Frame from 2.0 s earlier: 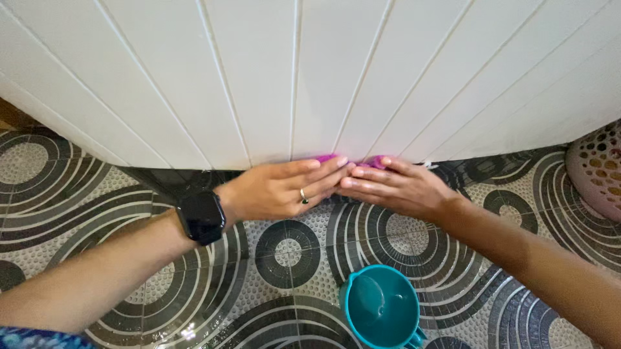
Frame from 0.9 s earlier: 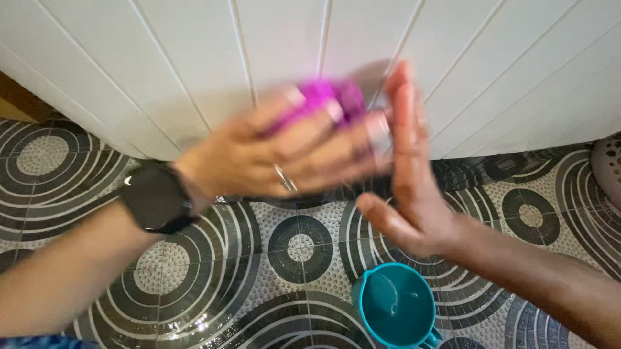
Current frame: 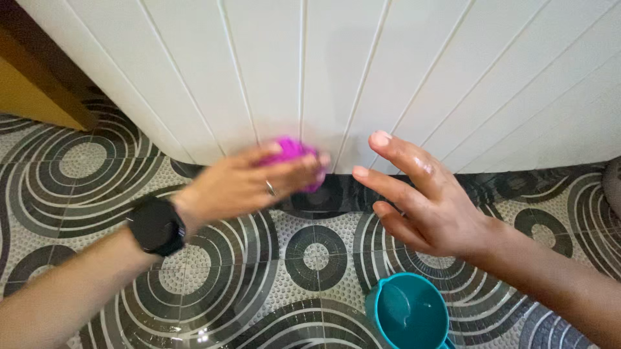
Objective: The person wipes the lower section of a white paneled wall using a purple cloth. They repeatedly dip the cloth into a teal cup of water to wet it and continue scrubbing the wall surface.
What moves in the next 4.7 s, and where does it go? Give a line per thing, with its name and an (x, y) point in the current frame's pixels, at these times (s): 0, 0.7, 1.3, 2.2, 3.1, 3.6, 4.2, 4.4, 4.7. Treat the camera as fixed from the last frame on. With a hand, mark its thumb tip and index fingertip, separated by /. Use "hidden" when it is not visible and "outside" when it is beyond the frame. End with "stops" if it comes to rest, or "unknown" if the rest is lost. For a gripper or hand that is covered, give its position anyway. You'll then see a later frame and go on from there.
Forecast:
purple cloth: (294, 161) (264, 169) (277, 184) (233, 181) (288, 199) (375, 177) (412, 308) (396, 299) (386, 287)
left hand: (279, 168)/(327, 170) (252, 181)/(271, 182) (252, 199)/(269, 203) (211, 201)/(230, 198) (271, 221)/(281, 214) (347, 217)/(365, 209) (398, 310)/(402, 292) (376, 291)/(383, 265) (374, 291)/(393, 264)
right hand: (379, 202)/(362, 171) (275, 186)/(263, 159) (288, 207)/(268, 197) (239, 200)/(216, 188) (313, 221)/(290, 209) (395, 206)/(368, 193) (419, 322)/(408, 303) (431, 335)/(409, 320) (399, 327)/(384, 321)

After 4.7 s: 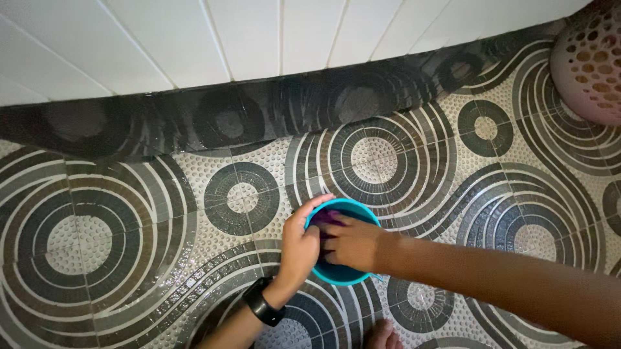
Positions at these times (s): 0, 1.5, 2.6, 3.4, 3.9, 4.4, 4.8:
purple cloth: (328, 220) (342, 268) (342, 258) (347, 262) (346, 266) (335, 249) hidden
left hand: (312, 230)/(330, 197) (318, 230)/(331, 193) (321, 221)/(330, 192) (321, 222)/(332, 195) (324, 224)/(336, 210) (325, 229)/(337, 216) (325, 230)/(337, 218)
right hand: (343, 259)/(328, 255) (330, 260)/(326, 250) (326, 240)/(324, 240) (328, 245)/(334, 250) (329, 263)/(323, 240) (331, 256)/(336, 251) (332, 258)/(336, 257)

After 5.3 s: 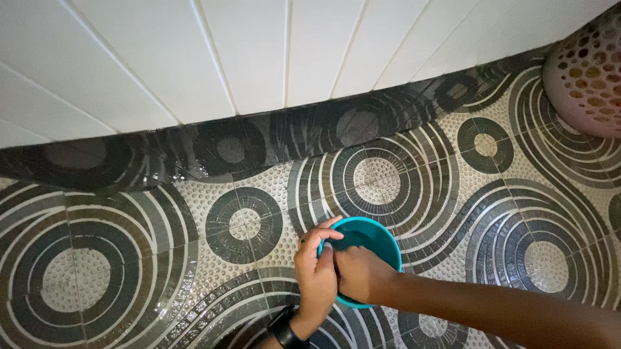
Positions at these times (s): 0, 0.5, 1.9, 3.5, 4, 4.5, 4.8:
left hand: (329, 248)/(339, 237) (327, 248)/(338, 238) (328, 194)/(363, 158) unknown
right hand: (337, 277)/(342, 276) (336, 278)/(340, 277) (359, 286)/(345, 268) unknown

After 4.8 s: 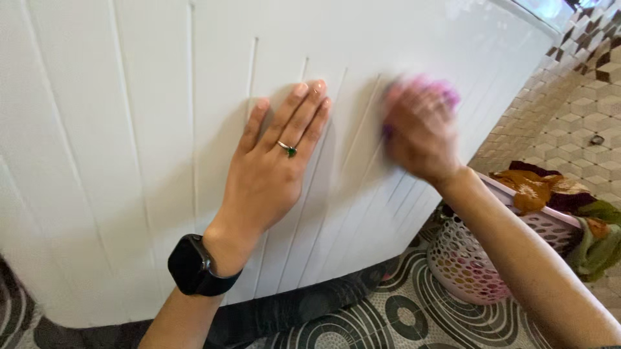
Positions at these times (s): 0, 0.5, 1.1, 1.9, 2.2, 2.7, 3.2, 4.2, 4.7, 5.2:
purple cloth: (423, 102) (463, 145) (396, 172) (376, 193) (408, 191) (372, 201) (331, 211) (309, 187) (303, 163) (298, 159)
left hand: (291, 143)/(324, 98) (307, 149)/(338, 110) (318, 170)/(347, 134) (318, 176)/(349, 139) (325, 174)/(352, 142) (324, 181)/(350, 146) (302, 171)/(325, 143) (198, 170)/(237, 133) (189, 182)/(228, 133) (203, 197)/(206, 118)
right hand: (417, 104)/(410, 73) (484, 131)/(500, 118) (376, 195)/(384, 168) (361, 213)/(366, 184) (408, 195)/(423, 175) (362, 220)/(376, 205) (308, 235)/(307, 215) (288, 214)/(280, 196) (273, 182)/(270, 144) (250, 188)/(267, 148)

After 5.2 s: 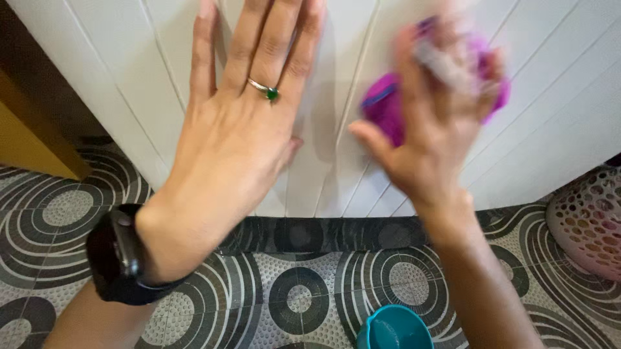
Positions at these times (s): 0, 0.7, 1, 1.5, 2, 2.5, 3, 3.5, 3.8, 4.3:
purple cloth: (432, 89) (459, 106) (471, 108) (437, 104) (442, 76) (411, 104) (409, 108) (411, 117) (438, 103) (369, 139)
left hand: (295, 132)/(312, 7) (309, 148)/(360, 69) (321, 156)/(357, 51) (318, 139)/(341, 20) (313, 143)/(346, 30) (313, 140)/(344, 32) (315, 138)/(347, 26) (314, 97)/(360, 22) (284, 101)/(311, 22) (273, 126)/(289, 13)
right hand: (352, 126)/(386, 69) (415, 104)/(436, 72) (438, 102)/(453, 75) (379, 125)/(384, 107) (365, 106)/(369, 79) (364, 116)/(375, 69) (359, 121)/(382, 76) (374, 123)/(390, 82) (402, 107)/(427, 61) (323, 150)/(317, 136)

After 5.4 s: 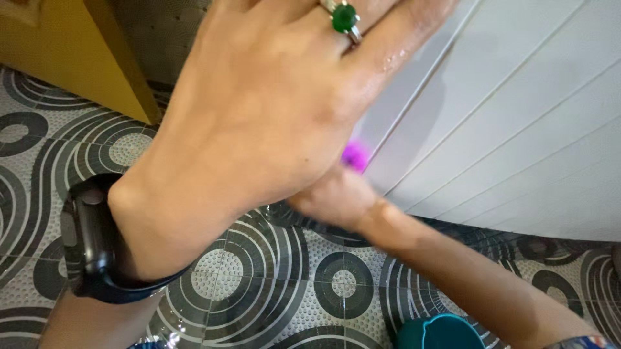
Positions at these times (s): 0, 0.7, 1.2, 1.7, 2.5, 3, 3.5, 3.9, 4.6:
purple cloth: (353, 156) (458, 217) (499, 201) outside outside outside (530, 197) outside (565, 249)
left hand: (346, 75)/(418, 5) (397, 160)/(490, 52) (386, 147)/(447, 57) (427, 171)/(475, 48) (444, 166)/(528, 43) (445, 167)/(524, 52) (439, 165)/(507, 46) (448, 175)/(518, 48) (449, 194)/(533, 159)
right hand: (306, 188)/(289, 165) (430, 237)/(393, 227) (453, 205)/(435, 199) (534, 165)/(565, 142) (585, 161)/(601, 148) outside (485, 203)/(474, 194) outside outside

